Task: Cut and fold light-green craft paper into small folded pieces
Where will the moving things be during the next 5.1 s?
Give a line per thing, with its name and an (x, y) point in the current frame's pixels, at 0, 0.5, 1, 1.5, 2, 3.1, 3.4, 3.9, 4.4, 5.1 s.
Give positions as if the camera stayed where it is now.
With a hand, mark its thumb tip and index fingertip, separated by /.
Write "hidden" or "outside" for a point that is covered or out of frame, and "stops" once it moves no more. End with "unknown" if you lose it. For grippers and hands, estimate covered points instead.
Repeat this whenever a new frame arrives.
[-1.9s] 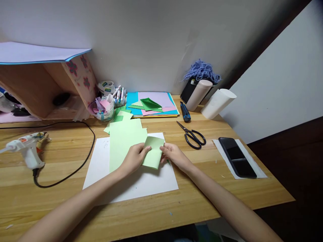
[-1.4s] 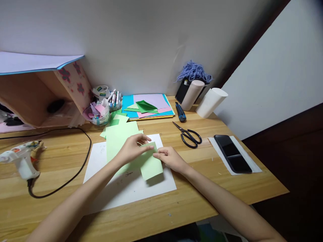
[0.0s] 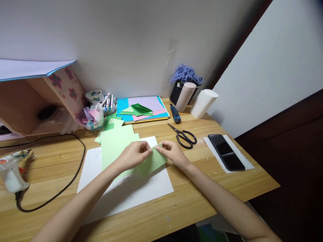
small light-green paper piece: (152, 160) (161, 147) (164, 142) stops
small light-green paper sheet: (124, 142) (126, 149) (127, 153) (141, 131) (153, 141) (154, 151) (154, 151) (154, 151) (155, 152) (153, 152)
left hand: (152, 150)/(150, 155) (140, 143)/(139, 148) (129, 145)/(125, 139) (133, 128)/(132, 124) (152, 141)/(156, 141) (153, 144)/(152, 150) (151, 143)/(151, 151) (151, 144)/(150, 152) (150, 145)/(148, 153) (150, 142)/(147, 141)
right hand: (157, 147)/(155, 149) (168, 136)/(168, 141) (170, 134)/(171, 127) (163, 146)/(151, 140) (166, 141)/(161, 131) (159, 145)/(158, 144) (158, 146)/(157, 145) (158, 145)/(156, 142) (161, 142)/(161, 142) (156, 148)/(157, 155)

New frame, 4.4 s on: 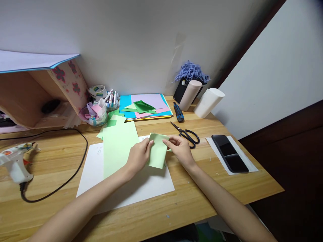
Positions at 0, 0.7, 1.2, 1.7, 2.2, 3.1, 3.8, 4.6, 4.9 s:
small light-green paper sheet: (158, 151) (155, 150) (149, 154) (154, 161) (149, 154) (165, 146) (158, 143) (158, 151) (159, 150)
left hand: (153, 143)/(150, 151) (152, 140)/(150, 139) (149, 135)/(146, 139) (156, 146)/(157, 150) (150, 142)/(150, 144) (144, 138)/(143, 142) (159, 156)/(160, 137) (159, 145)/(157, 153) (157, 144)/(155, 152)
right hand: (164, 140)/(163, 140) (158, 146)/(159, 153) (155, 150)/(157, 156) (159, 146)/(158, 146) (168, 136)/(167, 138) (169, 137)/(171, 140) (164, 144)/(163, 149) (166, 140)/(166, 143) (164, 142)/(166, 145)

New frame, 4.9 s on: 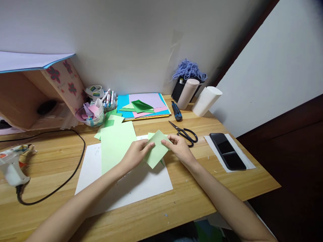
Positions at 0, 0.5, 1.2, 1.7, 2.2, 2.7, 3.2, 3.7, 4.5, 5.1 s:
small light-green paper sheet: (156, 149) (157, 149) (157, 149) (154, 144) (152, 143) (143, 166) (143, 150) (150, 151) (150, 152) (157, 158)
left hand: (155, 143)/(153, 151) (155, 143)/(154, 152) (156, 145)/(152, 152) (153, 141)/(150, 148) (152, 140)/(150, 147) (152, 148)/(149, 151) (141, 132)/(137, 136) (147, 144)/(141, 148) (148, 139)/(141, 149) (155, 145)/(146, 157)
right hand: (161, 141)/(164, 144) (162, 140)/(166, 145) (161, 142)/(163, 144) (158, 143)/(158, 150) (159, 141)/(157, 146) (149, 156)/(149, 161) (156, 145)/(156, 152) (160, 141)/(162, 148) (156, 148)/(158, 147) (164, 138)/(162, 141)

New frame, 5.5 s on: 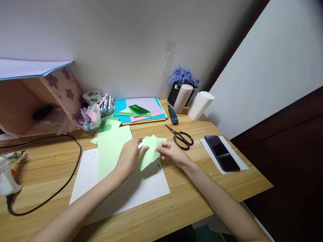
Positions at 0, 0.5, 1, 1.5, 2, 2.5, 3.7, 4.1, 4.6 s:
small light-green paper sheet: (150, 152) (154, 157) (155, 157) (155, 158) (156, 156) (155, 149) (144, 151) (142, 146) (149, 150)
left hand: (148, 146)/(145, 141) (145, 147)/(150, 146) (145, 151)/(152, 146) (148, 154)/(153, 146) (147, 151)/(151, 144) (147, 155)/(150, 142) (140, 146)/(139, 140) (137, 142)/(135, 143) (143, 149)/(140, 145)
right hand: (156, 149)/(155, 152) (161, 143)/(162, 151) (159, 149)/(159, 146) (162, 144)/(162, 145) (162, 149)/(162, 140) (162, 143)/(163, 135) (158, 143)/(161, 145) (157, 148)/(158, 148) (150, 145)/(151, 142)

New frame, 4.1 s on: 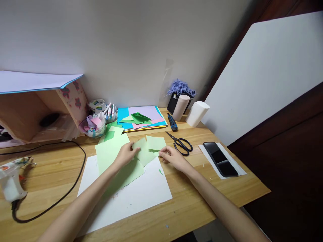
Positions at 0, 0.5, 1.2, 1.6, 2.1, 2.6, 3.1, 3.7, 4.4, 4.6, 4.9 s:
small light-green paper sheet: (144, 152) (151, 156) (149, 161) (147, 162) (149, 159) (151, 160) (152, 152) (149, 144) (130, 163) stops
large light-green paper sheet: (117, 163) (117, 163) (117, 163) (117, 163) (117, 163) (117, 163) (119, 166) (137, 189) stops
left hand: (140, 148)/(137, 148) (146, 154)/(143, 151) (144, 157)/(144, 151) (140, 153)/(145, 150) (138, 151)/(140, 153) (141, 154)/(137, 158) (125, 142)/(121, 136) (114, 145)/(113, 146) (112, 146)/(107, 135) (110, 145)/(104, 137) (108, 143)/(103, 139)
right hand: (159, 153)/(160, 154) (153, 150)/(153, 147) (154, 160)/(145, 155) (150, 162)/(142, 156) (155, 155)/(152, 149) (153, 154)/(153, 151) (158, 148)/(158, 146) (154, 143)/(153, 142) (119, 134)/(122, 137) (123, 131)/(123, 133) (128, 123)/(127, 127)

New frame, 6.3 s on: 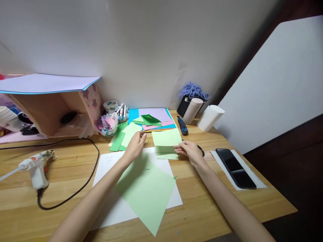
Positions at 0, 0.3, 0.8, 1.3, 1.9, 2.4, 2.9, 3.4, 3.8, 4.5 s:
light-green paper rectangle: (167, 138) (166, 147) (167, 145) (167, 149) (166, 151) (166, 152) (166, 152) (170, 147) (170, 149) (164, 142)
left hand: (146, 134)/(146, 132) (164, 146)/(161, 137) (169, 145)/(158, 145) (167, 144)/(161, 149) (167, 144)/(160, 149) (168, 144)/(157, 150) (166, 143)/(160, 152) (165, 143)/(168, 142) (167, 138)/(172, 143) (167, 142)/(165, 140)
right hand: (177, 143)/(179, 145) (172, 149)/(173, 149) (177, 143)/(176, 143) (176, 146)/(175, 146) (177, 145)/(175, 145) (178, 145)/(175, 147) (178, 144)/(175, 146) (182, 154)/(177, 151) (182, 157)/(174, 154) (172, 152)/(175, 158)

